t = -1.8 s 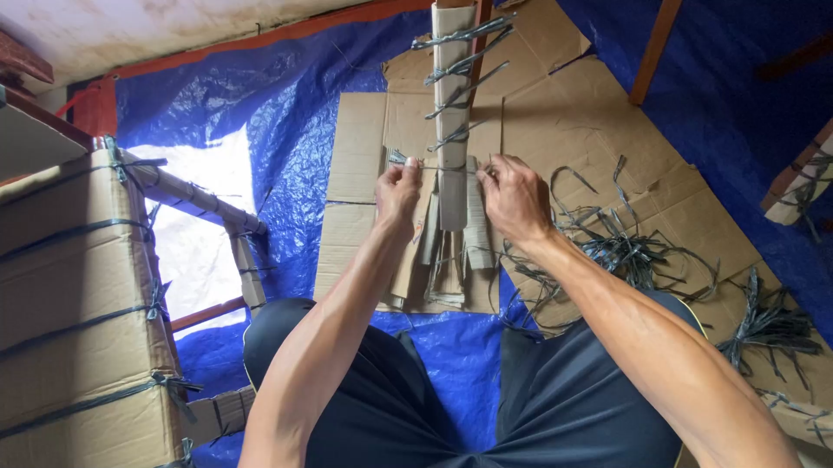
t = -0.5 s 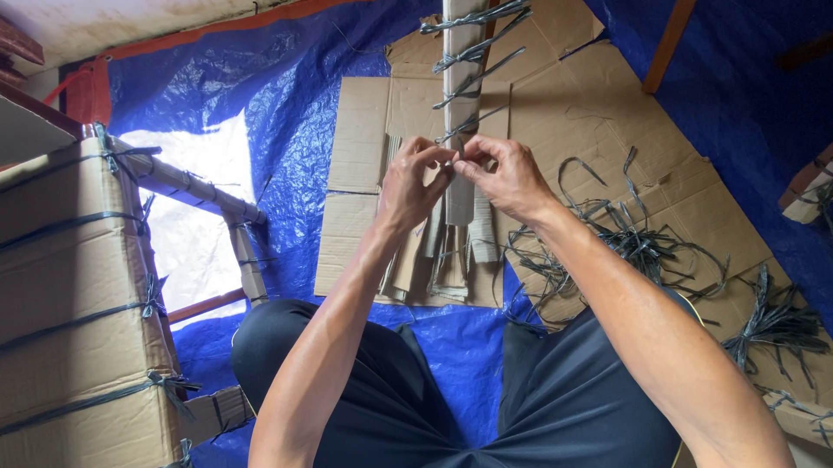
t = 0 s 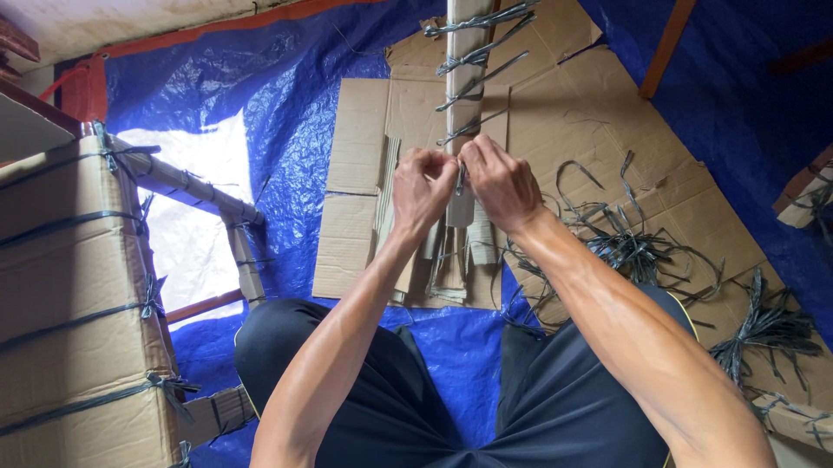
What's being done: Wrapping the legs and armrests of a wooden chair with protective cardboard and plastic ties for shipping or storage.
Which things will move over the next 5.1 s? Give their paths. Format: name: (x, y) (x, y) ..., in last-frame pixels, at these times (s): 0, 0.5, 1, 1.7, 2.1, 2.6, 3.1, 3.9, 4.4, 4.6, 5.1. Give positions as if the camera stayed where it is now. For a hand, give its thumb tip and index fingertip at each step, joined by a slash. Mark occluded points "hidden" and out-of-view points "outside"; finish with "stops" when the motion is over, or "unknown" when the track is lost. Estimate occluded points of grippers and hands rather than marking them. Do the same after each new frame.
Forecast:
dark plastic tie: hidden hidden hidden (557, 217) (573, 191) (464, 163) (444, 174) (448, 206) (448, 218) (442, 219) (447, 210)
left hand: (454, 160)/(449, 163) (440, 152)/(443, 157) (425, 155)/(427, 161) (435, 158)/(427, 156) (412, 139)/(406, 134) (438, 174)/(448, 155) (407, 164)/(411, 171) (420, 212)/(422, 213) (424, 223)/(429, 224) (418, 220)/(420, 225) (425, 238)/(432, 240)
right hand: (468, 152)/(469, 148) (473, 166)/(477, 163) (536, 155)/(543, 150) (566, 219)/(562, 213) (577, 178)/(581, 172) (468, 170)/(465, 175) (501, 198)/(496, 198) (469, 206)/(454, 198) (468, 221)/(466, 220) (461, 223)/(459, 220) (463, 203)/(453, 197)

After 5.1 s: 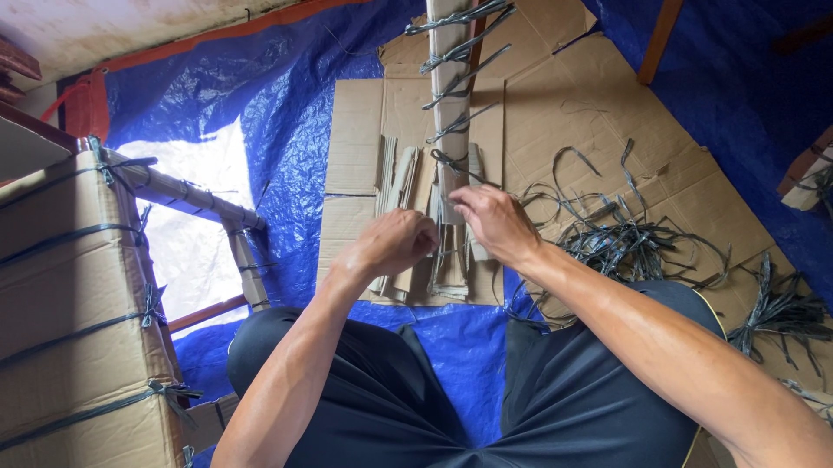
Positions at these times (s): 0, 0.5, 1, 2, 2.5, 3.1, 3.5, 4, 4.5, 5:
dark plastic tie: (444, 214) (451, 204) (447, 196) (447, 182) (441, 185) (441, 176) (442, 180) (445, 178) (452, 183) (452, 183)
left hand: (423, 243)/(430, 246) (443, 203)/(446, 205) (447, 196)/(440, 194) (410, 170)/(420, 178) (439, 199)/(436, 198) (427, 170)/(432, 170) (442, 193)/(443, 178) (441, 184)/(438, 182) (449, 181)/(449, 185) (437, 176)/(443, 181)
right hand: (460, 207)/(449, 201) (443, 209)/(442, 204) (454, 197)/(453, 192) (496, 196)/(487, 199) (438, 180)/(444, 174) (444, 187)/(444, 184) (448, 194)/(445, 187) (463, 181)/(454, 170) (455, 184)/(461, 178) (462, 189)/(467, 189)

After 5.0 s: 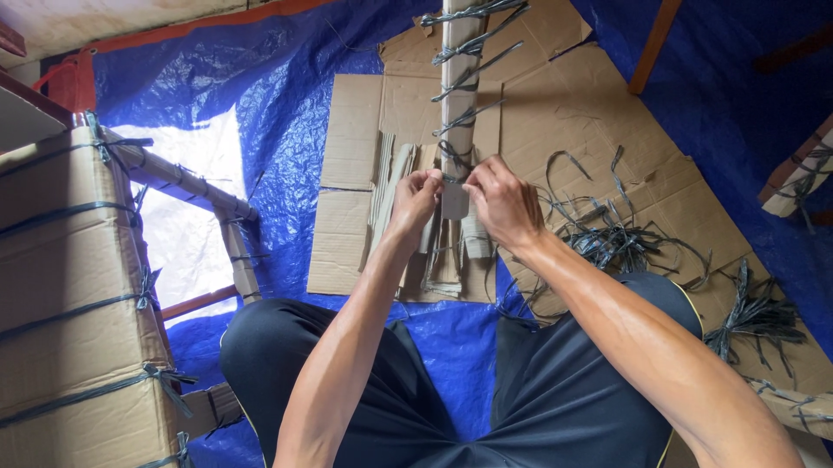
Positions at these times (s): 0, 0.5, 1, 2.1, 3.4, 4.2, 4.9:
dark plastic tie: hidden hidden hidden (501, 243) (463, 189) (449, 188) (443, 204)
left hand: (439, 173)/(444, 179) (444, 170)/(441, 164) (443, 175)/(446, 165) (438, 219)/(429, 210) (438, 191)/(438, 189) (414, 187)/(407, 191) (441, 219)/(451, 193)
right hand: (465, 187)/(470, 187) (471, 180)/(474, 181) (470, 171)/(472, 171) (503, 246)/(501, 230) (492, 189)/(491, 199) (508, 194)/(500, 205) (441, 218)/(440, 219)

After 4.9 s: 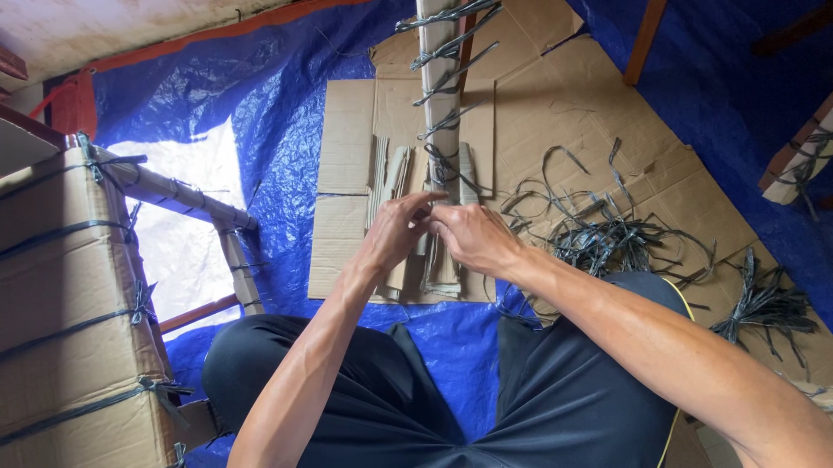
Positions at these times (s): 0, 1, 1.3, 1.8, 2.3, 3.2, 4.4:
dark plastic tie: (432, 212) (433, 202) (435, 213) (424, 229) (429, 232) (428, 201) (440, 199)
left hand: (432, 226)/(440, 200) (421, 211)/(412, 206) (446, 221)/(434, 215) (526, 358)/(529, 372) outside (428, 205)/(424, 209) (415, 188)/(417, 184)
right hand: (431, 225)/(430, 226) (442, 201)/(442, 196) (439, 207)/(437, 207) (433, 228)/(429, 225) (433, 225)/(432, 225) (446, 204)/(434, 198) (461, 198)/(468, 200)

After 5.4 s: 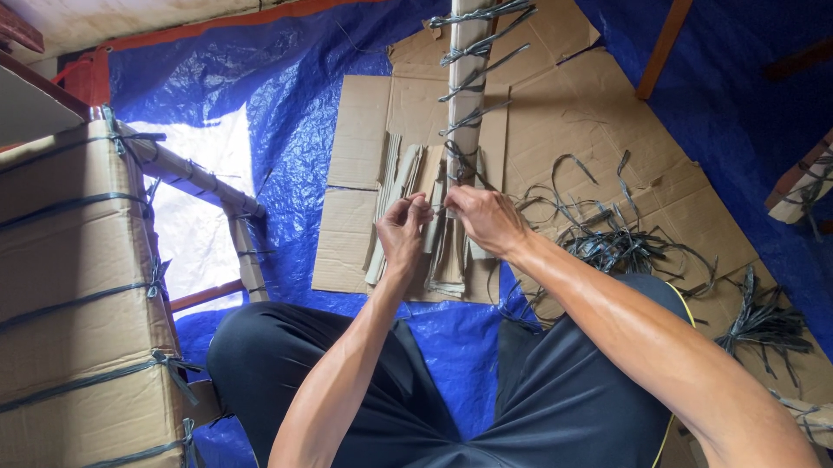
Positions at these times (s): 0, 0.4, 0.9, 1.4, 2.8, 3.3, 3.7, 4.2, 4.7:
dark plastic tie: (440, 207) (452, 203) (447, 199) (444, 201) (471, 185) stops
tangled pile of loose plastic ties: (617, 247) (617, 247) (617, 247) (617, 247) (617, 247) (617, 247) (617, 247) (617, 247) (652, 273)
curled gray cardboard piece: (479, 248) (479, 248) (479, 248) (479, 248) (479, 248) (479, 248) (482, 141) (456, 155) (450, 174)
left hand: (420, 197)/(425, 194) (449, 208)/(446, 198) (449, 207)/(446, 196) (448, 201)/(445, 203) (413, 212)/(392, 203) (512, 235)/(512, 205) (452, 218)/(462, 201) (439, 237)/(440, 217) (501, 239)/(506, 212)
right hand: (453, 205)/(453, 203) (454, 203)/(454, 200) (451, 206)/(451, 204) (464, 197)/(460, 191) (529, 180)/(536, 178) (534, 225)/(538, 209) (551, 215)/(570, 188) (551, 206)/(546, 195) (632, 273)/(639, 256)

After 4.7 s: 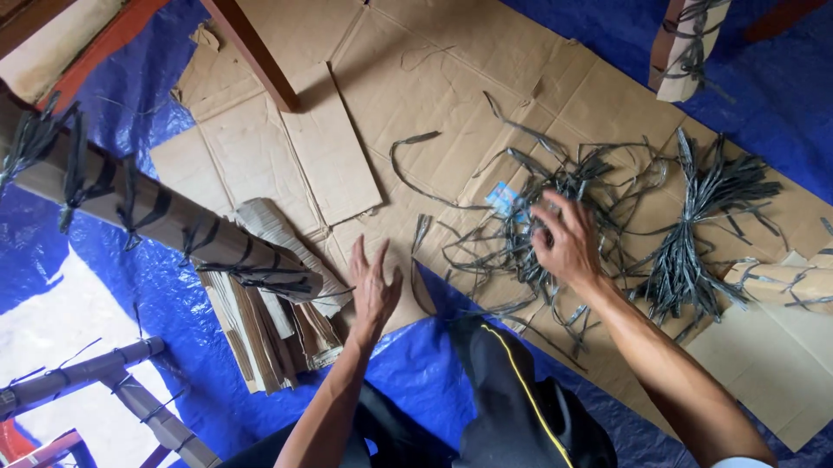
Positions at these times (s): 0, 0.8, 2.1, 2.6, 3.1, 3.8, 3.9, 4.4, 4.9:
wooden chair: (78, 169) (78, 169) (78, 169) (78, 169) (78, 169) (307, 52) (327, 44) (360, 48) (327, 21)
tangled pile of loose plastic ties: (560, 221) (544, 276) (518, 265) stops
left hand: (397, 270)/(384, 239) (477, 267)/(465, 228) (493, 246)/(470, 218) (192, 188)/(171, 176) (213, 172)/(190, 166) (301, 237)/(310, 238) (305, 229)/(317, 238) (355, 230)/(351, 232) (293, 196)/(298, 213)
right hand: (540, 231)/(538, 209) (523, 252)/(528, 228) (597, 263)/(611, 244) (504, 133)/(526, 92) outside outside outside outside outside

